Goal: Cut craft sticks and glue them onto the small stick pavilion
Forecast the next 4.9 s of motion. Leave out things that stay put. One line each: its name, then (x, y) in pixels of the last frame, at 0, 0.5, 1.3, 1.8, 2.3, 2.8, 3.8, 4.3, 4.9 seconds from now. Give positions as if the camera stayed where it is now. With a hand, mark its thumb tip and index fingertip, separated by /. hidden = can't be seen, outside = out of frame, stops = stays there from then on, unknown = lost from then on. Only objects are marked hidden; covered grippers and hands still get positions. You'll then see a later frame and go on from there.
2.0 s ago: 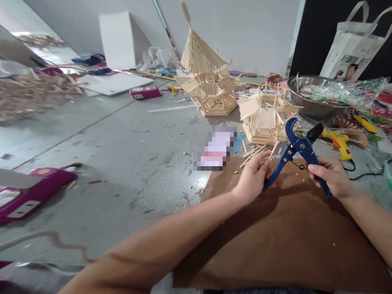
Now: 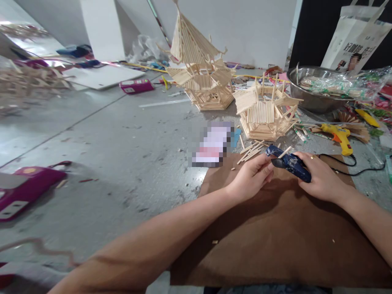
blue pipe cutter: (290, 164) (291, 165) (287, 166) (289, 167) (288, 167) (287, 165) (291, 172) (300, 170) (299, 167)
long wooden craft stick: (276, 160) (276, 161) (274, 160) (279, 163) (277, 161) (272, 159) (268, 161) (267, 161) (265, 164)
left hand: (277, 165)/(280, 166) (277, 167)/(278, 170) (273, 163)/(271, 173) (280, 168)/(275, 176) (279, 166)/(274, 175) (275, 160)/(275, 168) (268, 165)/(269, 168) (262, 163)/(260, 165) (263, 160)/(259, 163)
right hand: (301, 178)/(290, 156) (300, 178)/(291, 159) (297, 181)/(291, 162) (297, 181)/(290, 160) (298, 182)/(292, 167) (296, 183)/(294, 182) (291, 188)/(298, 192) (302, 183)/(308, 164) (286, 143)/(287, 144)

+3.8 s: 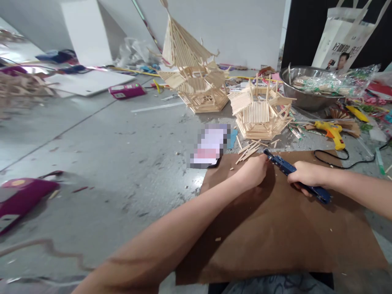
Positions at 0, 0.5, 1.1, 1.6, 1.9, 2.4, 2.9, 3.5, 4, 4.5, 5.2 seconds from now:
blue pipe cutter: (287, 168) (296, 166) (295, 163) stops
long wooden craft stick: (265, 158) (264, 159) (263, 161) (249, 172) stops
short cut stick piece: hidden hidden hidden (263, 145) (257, 144) (240, 121) (242, 120) (242, 119) (242, 121) (269, 138) (278, 143)
left hand: (265, 163)/(267, 166) (259, 161)/(258, 164) (260, 159)/(256, 161) (262, 150)/(265, 152) (257, 147)/(259, 153) (242, 124)/(236, 130) (246, 119)/(238, 127) (248, 118)/(239, 127) (245, 120)/(238, 127) (271, 145)/(268, 154) (279, 149)/(278, 156)
right hand: (289, 183)/(295, 187) (299, 179)/(304, 161) (281, 141)/(283, 142) (261, 144)/(265, 149) (256, 140)/(260, 146) (261, 144)/(265, 150) (259, 150)/(263, 155) (259, 152)/(262, 157) (258, 152)/(262, 157) (268, 139)/(268, 139) (307, 176)/(312, 172)

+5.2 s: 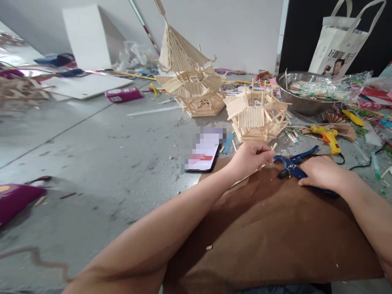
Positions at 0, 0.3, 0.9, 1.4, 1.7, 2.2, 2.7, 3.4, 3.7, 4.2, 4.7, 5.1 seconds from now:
blue pipe cutter: (292, 167) (294, 149) (309, 125) (313, 131) (287, 147) (283, 150) (283, 151) (281, 152) (282, 152) (284, 147) (281, 151) (281, 151)
short cut stick piece: (274, 148) (270, 146) (282, 155) (283, 153) (272, 143) (273, 154) (272, 154) (272, 155) (273, 151) (272, 148) (271, 153) (272, 153)
left hand: (274, 154)/(273, 161) (268, 144)/(267, 150) (282, 161)/(280, 165) (286, 160)/(285, 163) (274, 149)/(275, 152) (276, 155)/(276, 159) (274, 157)/(274, 163) (274, 156)/(274, 164) (275, 156)/(275, 163) (273, 151)/(274, 159) (273, 154)/(273, 162) (274, 154)/(274, 161)
right hand: (303, 181)/(308, 177) (304, 158)/(309, 160) (305, 140)/(305, 142) (299, 150)/(295, 140) (287, 159)/(286, 144) (283, 162)/(284, 146) (285, 163)/(285, 149) (287, 164)/(286, 152) (285, 164)/(287, 155) (290, 159)/(290, 146) (285, 163)/(287, 149) (284, 162)/(287, 151)

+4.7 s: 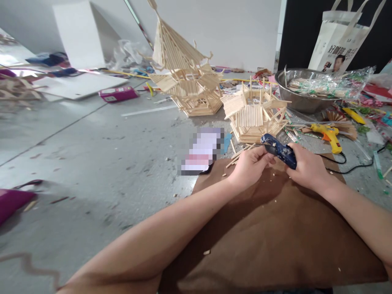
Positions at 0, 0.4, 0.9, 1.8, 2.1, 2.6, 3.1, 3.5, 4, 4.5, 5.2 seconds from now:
blue pipe cutter: (281, 151) (280, 151) (280, 152) (281, 152) (282, 152) (296, 136) (287, 152) stops
short cut stick piece: (271, 154) (271, 154) (271, 154) (272, 151) (272, 152) (270, 144) (237, 127) (237, 126) (238, 125) (235, 122) (235, 122)
left hand: (273, 155)/(272, 163) (273, 155)/(273, 162) (274, 155)/(274, 163) (273, 154)/(274, 162) (275, 154)/(275, 162) (273, 149)/(273, 158) (241, 126)/(231, 134) (240, 126)/(231, 133) (241, 124)/(232, 132) (236, 123)/(234, 130) (237, 123)/(235, 129)
right hand: (285, 163)/(287, 149) (284, 163)/(287, 151) (286, 164)/(288, 153) (288, 164)/(289, 152) (288, 164)/(289, 156) (294, 149)/(301, 141) (287, 160)/(298, 150) (286, 161)/(297, 149) stops

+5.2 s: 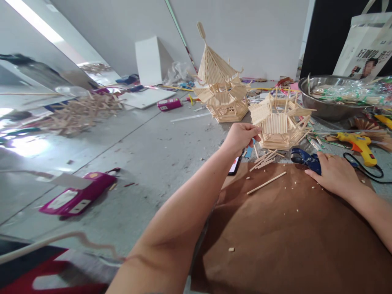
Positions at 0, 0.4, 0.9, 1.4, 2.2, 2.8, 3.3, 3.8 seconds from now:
yellow hot glue gun: (359, 144) (359, 144) (359, 144) (358, 139) (366, 124) (339, 143) stops
short cut stick piece: (260, 128) (260, 128) (259, 129) (264, 131) (285, 143) stops
left hand: (262, 129)/(260, 135) (263, 129)/(260, 135) (261, 130)/(259, 136) (265, 134)/(264, 138) (282, 147)/(283, 150) (279, 146)/(278, 150) stops
right hand: (307, 169)/(318, 155) (307, 170)/(318, 155) (314, 157)/(320, 147) (360, 146)/(366, 150) (352, 153)/(348, 141) (334, 161)/(328, 157) (330, 163)/(324, 155) (330, 163)/(327, 157)

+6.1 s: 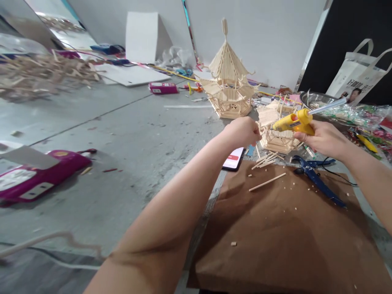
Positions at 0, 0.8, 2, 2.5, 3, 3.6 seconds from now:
yellow hot glue gun: (296, 122) (295, 122) (295, 123) (295, 125) (323, 137) (329, 143)
short cut stick piece: (260, 135) (260, 134) (261, 134) (262, 133) (266, 134) (268, 134)
left hand: (259, 140)/(256, 145) (258, 139)/(256, 144) (259, 138)/(256, 144) (261, 137)/(259, 142) (267, 136)/(263, 143) (269, 136)/(266, 143)
right hand: (292, 134)/(297, 134) (291, 135)/(292, 129) (291, 136)/(290, 127) (292, 139)/(292, 132) (318, 151)/(326, 160) (323, 155)/(328, 163)

